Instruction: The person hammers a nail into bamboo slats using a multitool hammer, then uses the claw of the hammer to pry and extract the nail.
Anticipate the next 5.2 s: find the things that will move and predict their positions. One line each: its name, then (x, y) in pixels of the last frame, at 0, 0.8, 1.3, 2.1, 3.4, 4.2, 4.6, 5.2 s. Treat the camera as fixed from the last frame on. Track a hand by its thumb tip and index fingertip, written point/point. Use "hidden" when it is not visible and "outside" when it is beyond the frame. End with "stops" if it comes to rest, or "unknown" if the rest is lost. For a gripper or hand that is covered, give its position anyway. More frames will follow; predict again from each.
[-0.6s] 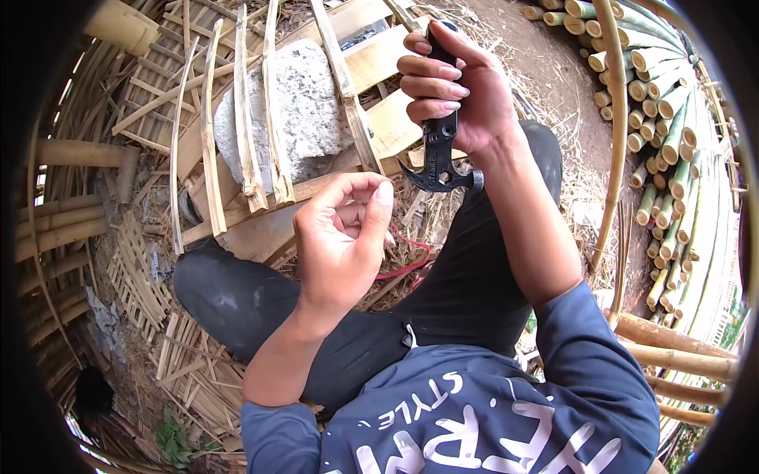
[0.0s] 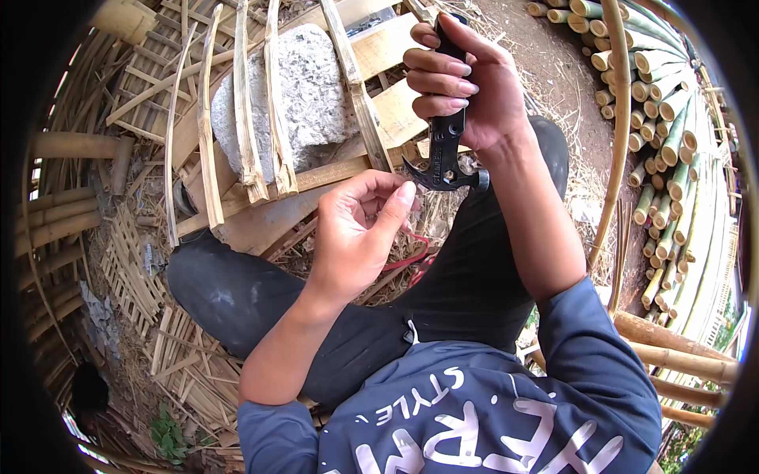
black multitool claw hammer: (449, 119) (442, 123) (442, 125) (439, 127) (451, 130) (439, 136) (445, 130) (431, 126)
small metal nail: hidden hidden hidden hidden (420, 196) (401, 198) (384, 196) (363, 194)
left hand: (408, 188)/(414, 190) (408, 189)/(411, 195) (408, 190)/(411, 196) (405, 193)/(408, 196) (404, 208)/(423, 204) (380, 197)/(399, 206) (367, 217)/(381, 223) (348, 218)/(363, 222)

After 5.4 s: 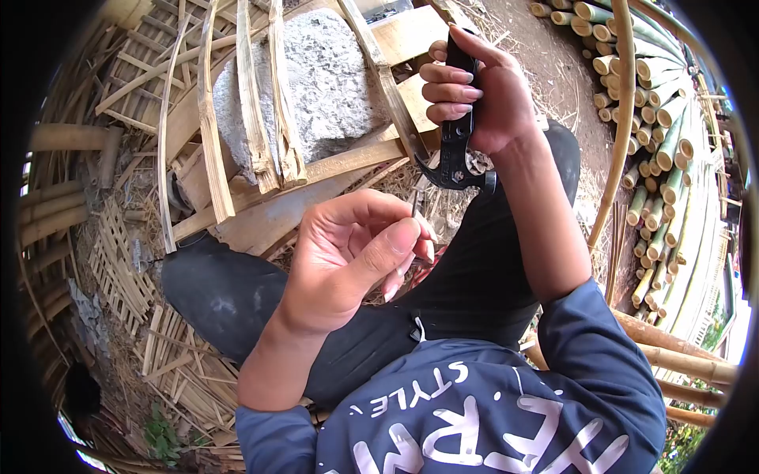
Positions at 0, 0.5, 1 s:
small metal nail: (415, 203) (416, 205) (383, 197)
left hand: (404, 232)/(415, 230) (420, 225)/(422, 220) (367, 215)/(362, 210)

